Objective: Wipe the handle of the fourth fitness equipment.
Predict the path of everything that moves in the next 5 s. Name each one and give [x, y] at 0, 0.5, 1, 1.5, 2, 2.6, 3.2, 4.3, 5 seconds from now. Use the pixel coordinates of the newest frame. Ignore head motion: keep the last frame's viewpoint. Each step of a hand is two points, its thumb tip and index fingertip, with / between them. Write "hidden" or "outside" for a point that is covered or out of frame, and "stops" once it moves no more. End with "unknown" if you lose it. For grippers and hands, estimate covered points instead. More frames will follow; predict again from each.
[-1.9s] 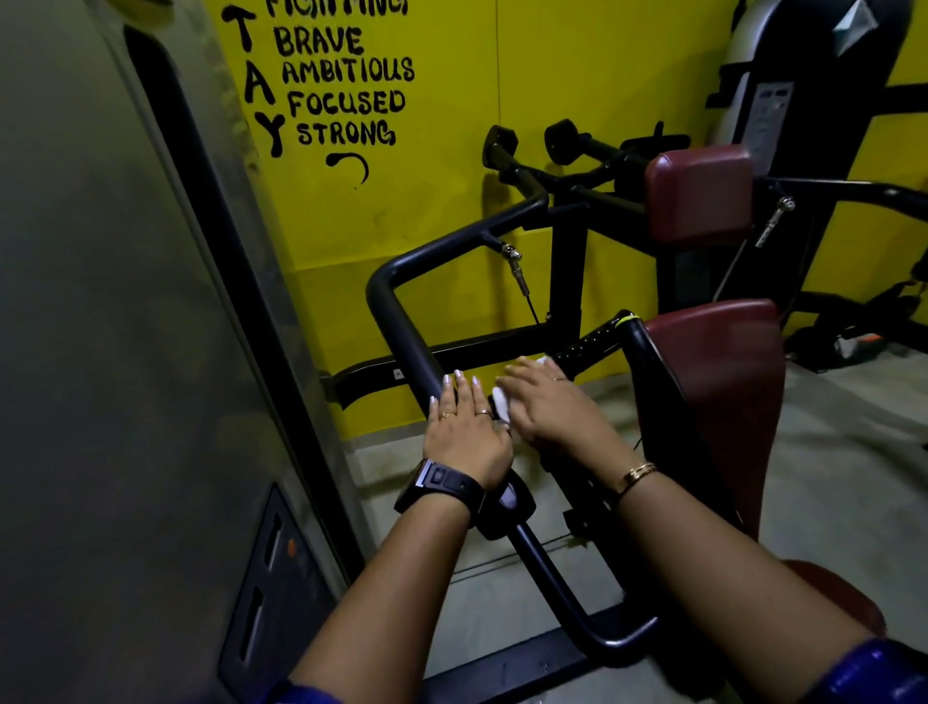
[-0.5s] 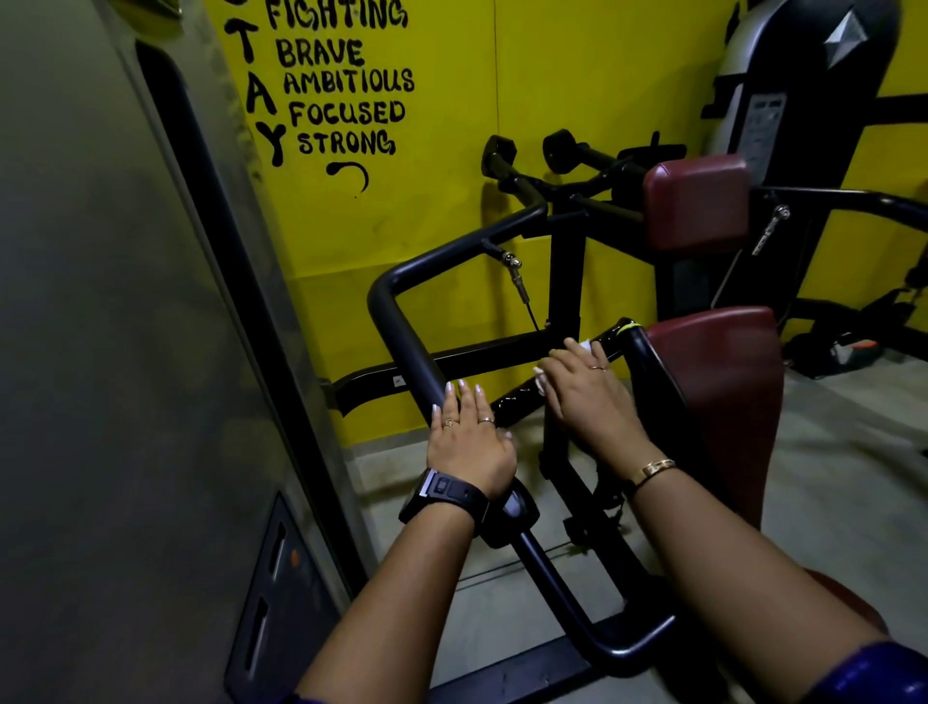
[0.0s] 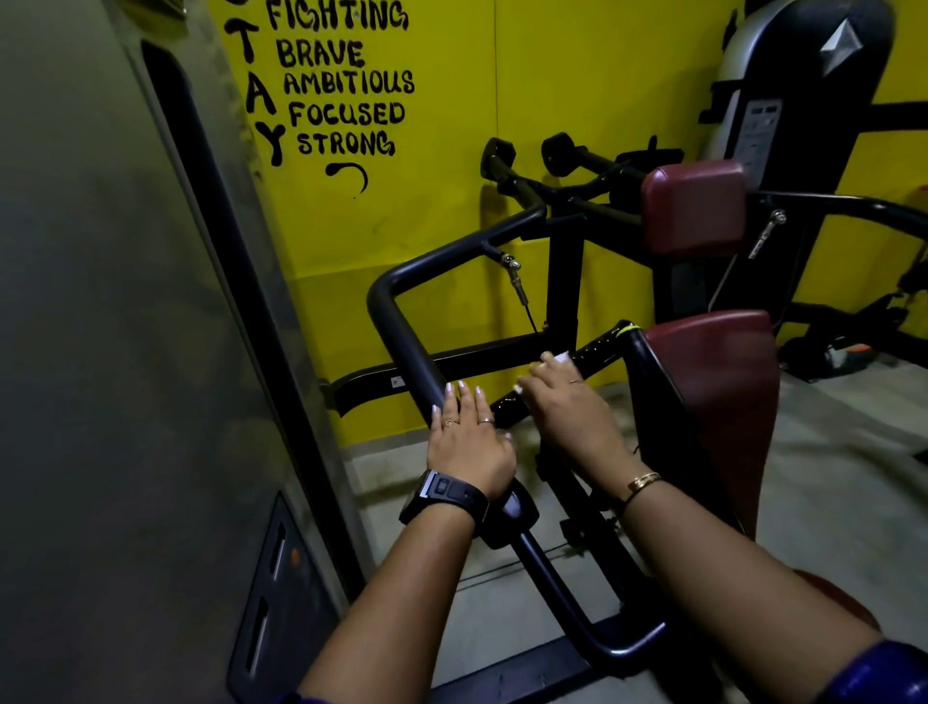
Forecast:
white cleaning wipe: [561, 359] [545, 430] [538, 420] [578, 394] [563, 399] [567, 347] [551, 370] [536, 377] [591, 348]
right hand: [527, 400]/[519, 381] [558, 423]/[547, 422] [551, 420]/[541, 411] [576, 404]/[568, 395] [562, 407]/[554, 398] [580, 374]/[575, 339] [534, 424]/[518, 361] [512, 433]/[503, 404] [562, 404]/[551, 356]

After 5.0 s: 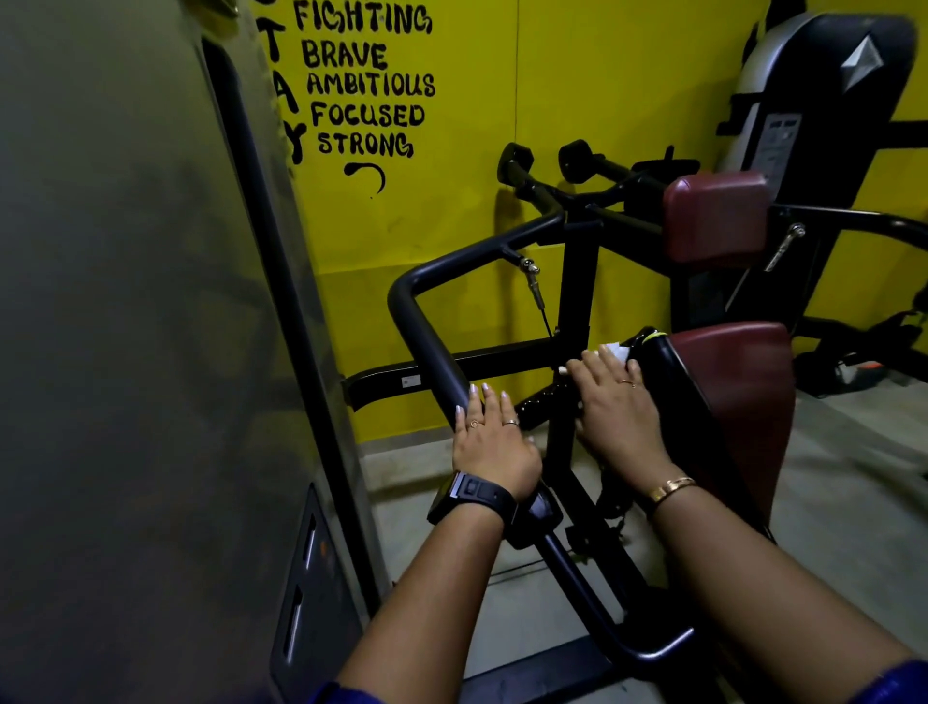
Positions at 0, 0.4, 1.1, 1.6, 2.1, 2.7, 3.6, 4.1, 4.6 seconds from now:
white cleaning wipe: [615, 354] [591, 363] [609, 356] [613, 354] [613, 351] [621, 345] hidden hidden [581, 370]
left hand: [524, 427]/[498, 380] [525, 428]/[498, 381] [526, 429]/[499, 381] [533, 428]/[500, 379] [537, 408]/[511, 366] [539, 401]/[510, 359] [537, 400]/[512, 358] stops
right hand: [584, 409]/[574, 360] [565, 406]/[543, 351] [604, 424]/[591, 367] [597, 429]/[602, 371] [597, 410]/[604, 345] [566, 370]/[602, 342] [553, 357]/[576, 366] [522, 371]/[526, 386] [531, 391]/[542, 364]

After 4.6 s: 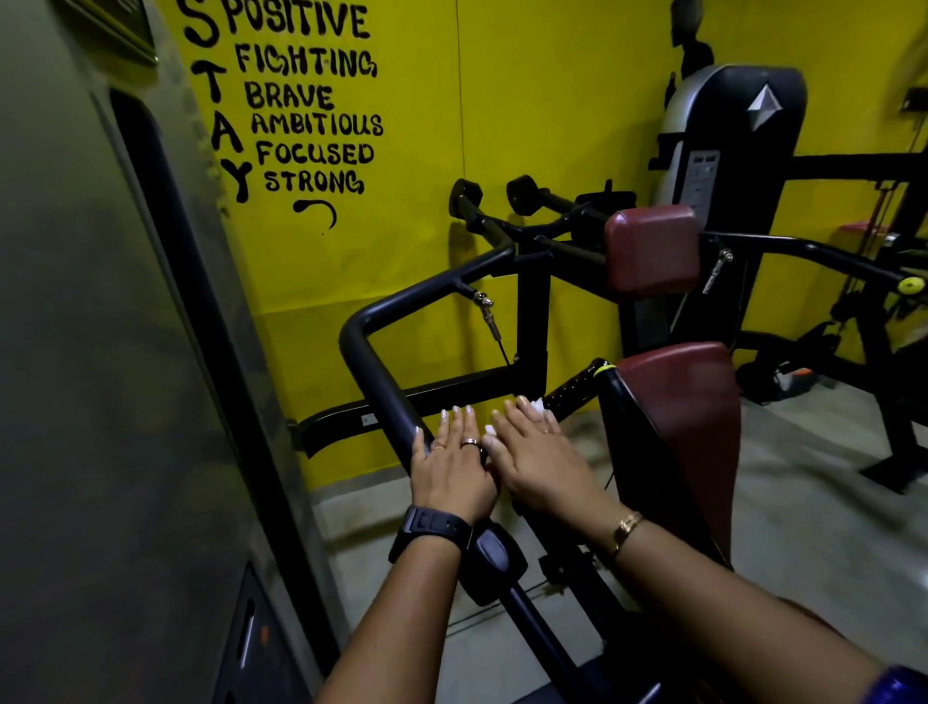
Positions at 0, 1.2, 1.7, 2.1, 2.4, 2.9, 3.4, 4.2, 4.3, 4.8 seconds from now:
white cleaning wipe: [536, 406] [512, 477] [524, 458] [524, 456] [562, 417] [569, 393] [548, 390] [508, 420] [516, 418] [545, 392]
right hand: [488, 432]/[498, 401] [560, 434]/[498, 451] [566, 435]/[518, 442] [546, 435]/[510, 437] [572, 392]/[555, 386] [525, 408]/[555, 405] [518, 405]/[534, 376] [541, 425]/[505, 384] [542, 436]/[527, 397] [550, 430]/[557, 402]

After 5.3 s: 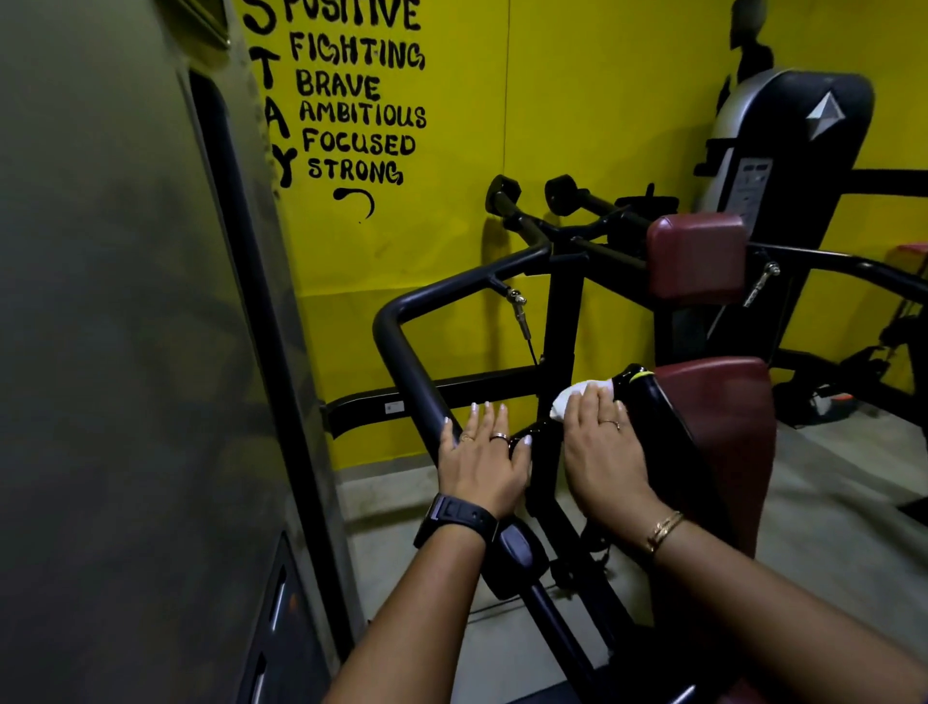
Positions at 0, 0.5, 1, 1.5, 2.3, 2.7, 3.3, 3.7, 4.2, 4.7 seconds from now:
white cleaning wipe: [579, 395] [553, 411] [527, 426] [542, 417] [564, 403] [558, 408] [579, 396] [712, 349] [634, 366] [635, 365]
left hand: [528, 429]/[501, 396] [518, 421]/[488, 378] [518, 423]/[494, 380] [521, 419]/[497, 384] [516, 430]/[505, 393] [518, 432]/[507, 395] [529, 438]/[512, 392] [542, 434]/[530, 385] [542, 433]/[525, 384] [543, 431]/[516, 383]
right hand: [582, 444]/[592, 413] [522, 488]/[523, 421] [538, 530]/[506, 452] [536, 463]/[539, 401] [586, 418]/[591, 373] [583, 414]/[584, 369] [602, 400]/[575, 384] [722, 373]/[696, 362] [672, 350]/[628, 357] [645, 361]/[626, 364]

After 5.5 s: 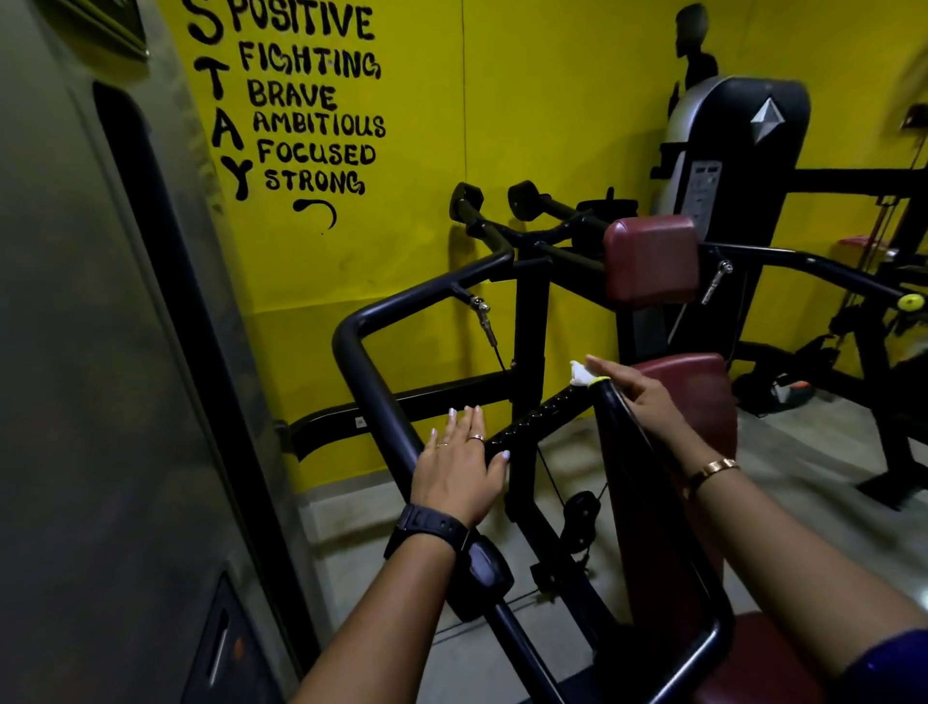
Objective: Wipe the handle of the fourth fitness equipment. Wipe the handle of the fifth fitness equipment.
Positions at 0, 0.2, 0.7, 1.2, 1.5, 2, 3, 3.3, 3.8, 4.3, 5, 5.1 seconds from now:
white cleaning wipe: [583, 375] [582, 374] [669, 347] [549, 445] [472, 511] [464, 549] outside hidden hidden hidden hidden hidden
left hand: [503, 443]/[474, 396] [504, 443]/[477, 395] [504, 447]/[478, 402] [491, 437]/[487, 440] [419, 446]/[468, 470] [425, 512]/[444, 507] outside unknown
right hand: [598, 392]/[590, 359] [603, 421]/[584, 375] [681, 351]/[662, 342] [550, 409]/[527, 422] [473, 487]/[473, 484] [499, 540]/[482, 523] outside unknown

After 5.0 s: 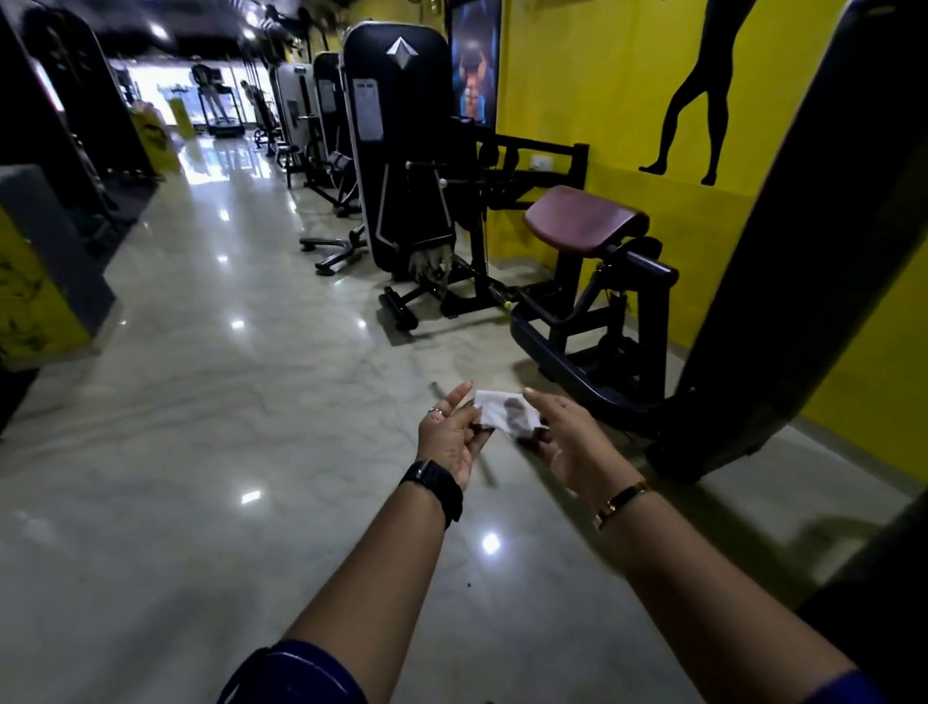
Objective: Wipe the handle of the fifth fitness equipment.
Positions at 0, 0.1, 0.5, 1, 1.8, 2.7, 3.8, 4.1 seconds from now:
white cleaning wipe: [506, 412] [488, 393] [472, 306] [463, 273] [474, 239] [508, 250] [506, 297] [495, 286]
left hand: [481, 410]/[474, 388] [468, 392]/[461, 370] [455, 311]/[457, 298] [448, 267]/[453, 264] [462, 244]/[470, 236] [495, 244]/[501, 245] [481, 291]/[500, 285] [480, 292]/[499, 285]
right hand: [522, 394]/[520, 401] [494, 384]/[495, 394] [480, 311]/[482, 302] [471, 278]/[471, 271] [479, 238]/[475, 234] [511, 249]/[508, 249] [492, 300]/[501, 304] [486, 295]/[498, 287]

